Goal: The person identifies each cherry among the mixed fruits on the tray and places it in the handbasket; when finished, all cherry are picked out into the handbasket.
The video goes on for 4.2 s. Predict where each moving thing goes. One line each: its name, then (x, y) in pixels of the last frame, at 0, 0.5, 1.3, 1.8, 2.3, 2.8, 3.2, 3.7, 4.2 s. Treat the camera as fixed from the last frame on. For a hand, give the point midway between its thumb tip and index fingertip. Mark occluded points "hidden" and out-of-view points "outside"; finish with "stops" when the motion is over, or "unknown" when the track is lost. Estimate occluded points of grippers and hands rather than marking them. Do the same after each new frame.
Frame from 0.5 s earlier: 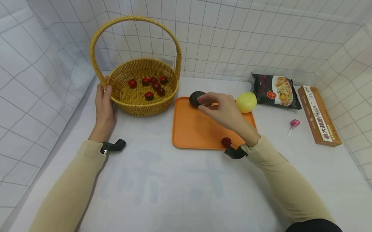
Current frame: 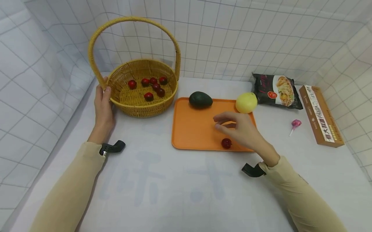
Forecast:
dark red cherry: (226, 143) (226, 143) (223, 140) (222, 143) (211, 134) (183, 111) (165, 91) (130, 92) (130, 92)
right hand: (209, 123) (219, 133) (215, 139) (214, 144) (202, 135) (175, 112) (158, 90) (148, 82) (161, 88)

